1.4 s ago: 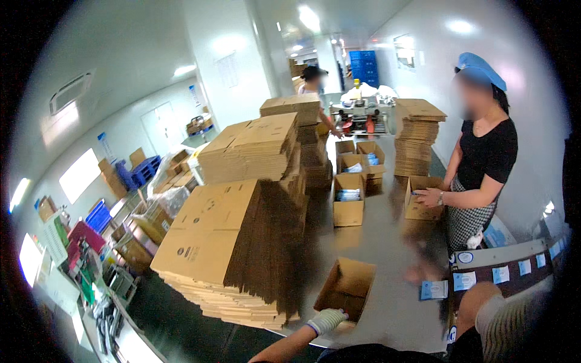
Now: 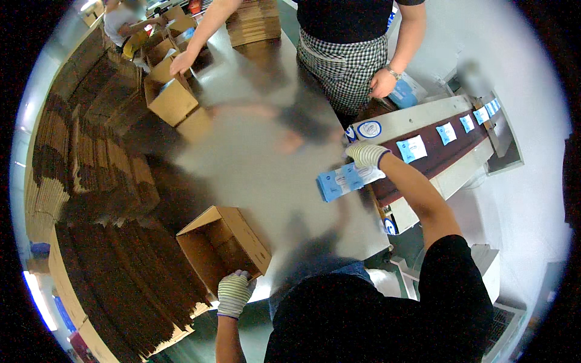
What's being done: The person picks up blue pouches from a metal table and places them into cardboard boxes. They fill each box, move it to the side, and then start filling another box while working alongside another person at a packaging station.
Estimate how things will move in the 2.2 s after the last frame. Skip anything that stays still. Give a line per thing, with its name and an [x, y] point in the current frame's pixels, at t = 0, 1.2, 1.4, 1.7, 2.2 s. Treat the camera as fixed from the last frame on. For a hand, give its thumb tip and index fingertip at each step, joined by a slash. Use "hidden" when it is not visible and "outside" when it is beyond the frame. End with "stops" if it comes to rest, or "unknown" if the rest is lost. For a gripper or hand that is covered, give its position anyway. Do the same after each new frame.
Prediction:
open cardboard box: [223, 248] [240, 250] [236, 246] [222, 245] [222, 234]
stack of blue pouches: [343, 181] [244, 266] [236, 268] [234, 270] [240, 266]
left hand: [255, 281]/[245, 278] [276, 276]/[273, 275] [277, 272]/[273, 262] [267, 273]/[263, 257] [250, 277]/[242, 277]
right hand: [356, 165]/[349, 157] [242, 264]/[239, 254] [244, 276]/[236, 267] [247, 293]/[236, 273] [253, 289]/[243, 272]

